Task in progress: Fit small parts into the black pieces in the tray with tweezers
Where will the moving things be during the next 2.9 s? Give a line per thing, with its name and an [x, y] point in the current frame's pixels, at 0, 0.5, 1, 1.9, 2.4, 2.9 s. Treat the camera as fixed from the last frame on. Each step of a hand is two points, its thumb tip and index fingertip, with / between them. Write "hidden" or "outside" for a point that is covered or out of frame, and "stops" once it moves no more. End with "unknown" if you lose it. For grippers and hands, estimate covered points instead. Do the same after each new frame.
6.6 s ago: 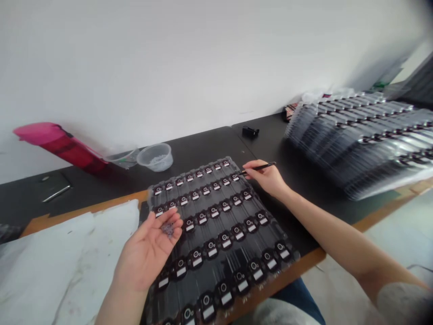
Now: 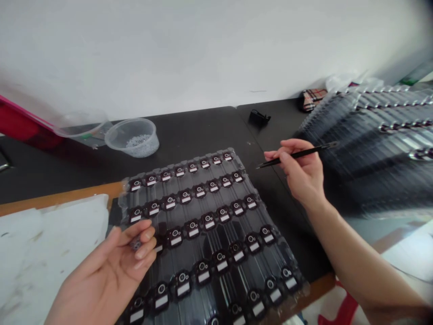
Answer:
black tweezers: [296, 154] [258, 166] [253, 168] [168, 227] [163, 229] [201, 302]
right hand: [281, 155]/[283, 145] [252, 175]/[250, 174] [251, 172]/[251, 174] [169, 243]/[174, 244] [158, 235]/[169, 236] [165, 306]/[152, 305]

